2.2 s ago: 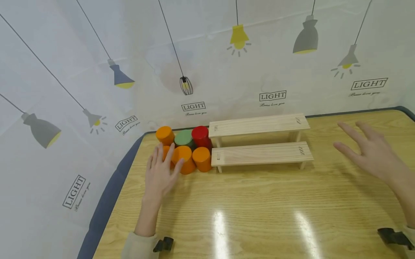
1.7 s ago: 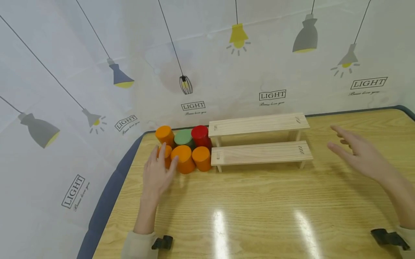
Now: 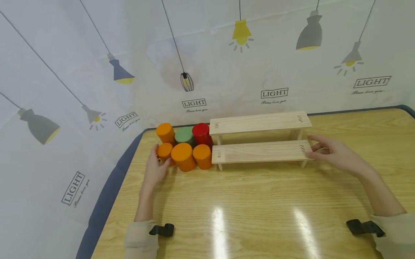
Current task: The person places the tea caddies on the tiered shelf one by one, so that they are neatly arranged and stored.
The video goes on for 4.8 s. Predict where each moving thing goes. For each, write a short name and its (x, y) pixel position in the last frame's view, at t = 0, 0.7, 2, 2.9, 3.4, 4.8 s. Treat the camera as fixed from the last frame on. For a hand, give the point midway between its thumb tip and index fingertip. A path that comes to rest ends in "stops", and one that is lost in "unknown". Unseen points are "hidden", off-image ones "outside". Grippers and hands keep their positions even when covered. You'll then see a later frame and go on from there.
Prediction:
small orange tea caddy: (167, 153) (166, 154) (162, 142) (192, 140) (209, 142) (225, 145)
left hand: (167, 150) (167, 151) (165, 138) (193, 136) (210, 139) (226, 142)

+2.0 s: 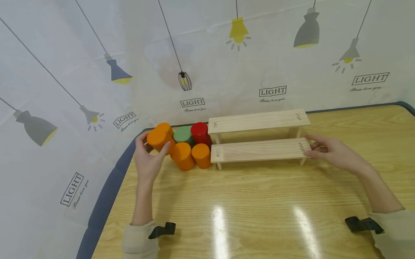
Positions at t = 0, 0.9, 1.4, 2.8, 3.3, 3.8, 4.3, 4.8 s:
small orange tea caddy: (161, 142) (190, 139) (208, 141) (223, 144) stops
left hand: (163, 137) (192, 135) (209, 138) (224, 141) (222, 139) (210, 135) (199, 137) (190, 139)

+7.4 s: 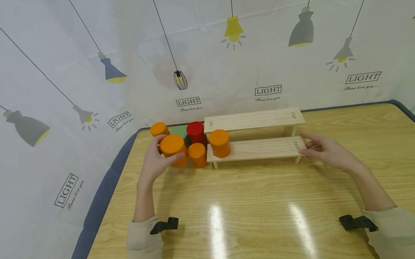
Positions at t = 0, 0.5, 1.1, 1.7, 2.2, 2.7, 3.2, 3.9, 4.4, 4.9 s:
wide orange tea caddy: (174, 150) (176, 146) (193, 144) (213, 146) (231, 144) (240, 142) (246, 139) (257, 141) stops
left hand: (178, 144) (180, 140) (196, 140) (214, 142) (232, 140) (241, 137) (247, 134) (256, 137) stops

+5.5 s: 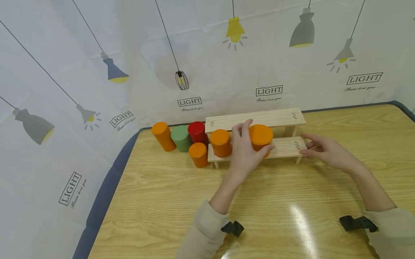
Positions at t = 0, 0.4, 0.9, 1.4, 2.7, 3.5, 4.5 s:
left hand: (260, 132) (261, 130) (243, 127) (221, 131) (200, 142) (201, 150) (198, 146)

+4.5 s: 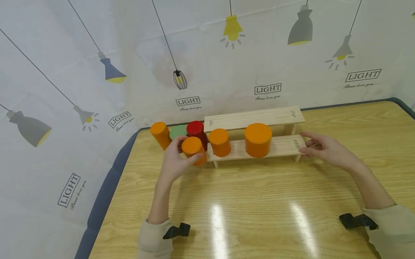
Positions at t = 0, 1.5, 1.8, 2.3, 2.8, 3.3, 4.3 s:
small orange tea caddy: (194, 150) (217, 135) (235, 137) (263, 139) (275, 133) (285, 129) (289, 133)
left hand: (197, 146) (220, 132) (239, 134) (263, 136) (275, 130) (284, 125) (289, 128)

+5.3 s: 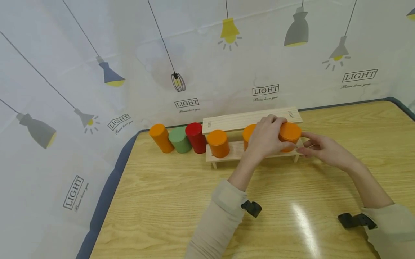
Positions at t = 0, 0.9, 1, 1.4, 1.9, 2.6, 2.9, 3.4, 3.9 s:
left hand: (287, 133) (286, 128) (285, 128) (282, 124) (276, 121) (243, 122) (232, 122) (215, 125) (199, 126)

